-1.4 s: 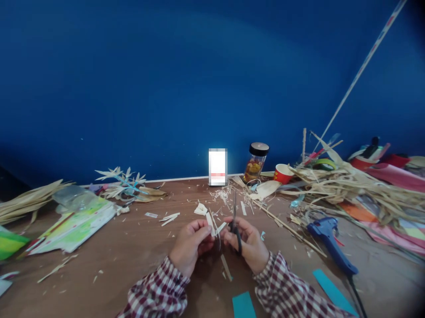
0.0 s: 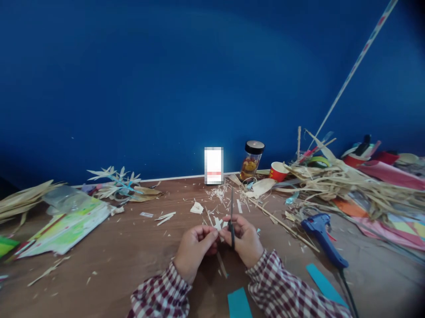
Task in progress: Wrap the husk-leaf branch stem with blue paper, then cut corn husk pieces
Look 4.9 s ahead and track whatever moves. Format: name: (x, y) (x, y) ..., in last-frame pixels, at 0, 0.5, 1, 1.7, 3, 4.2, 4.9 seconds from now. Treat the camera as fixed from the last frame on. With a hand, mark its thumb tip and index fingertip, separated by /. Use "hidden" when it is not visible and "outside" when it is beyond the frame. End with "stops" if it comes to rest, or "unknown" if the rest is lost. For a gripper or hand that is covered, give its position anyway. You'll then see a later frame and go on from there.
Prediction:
black-handled scissors: (232, 224) (232, 226) (232, 225) (217, 239) stops
small pale corn husk piece: (218, 226) (217, 228) (218, 227) (200, 222) stops
left hand: (220, 230)/(218, 234) (221, 233)/(217, 239) (221, 232)/(218, 236) (199, 216)/(199, 219) stops
right hand: (219, 235)/(224, 221) (219, 233)/(224, 221) (220, 232)/(224, 220) (214, 247)/(209, 244) (211, 248)/(208, 247) (210, 248)/(207, 246) (208, 251)/(207, 248)

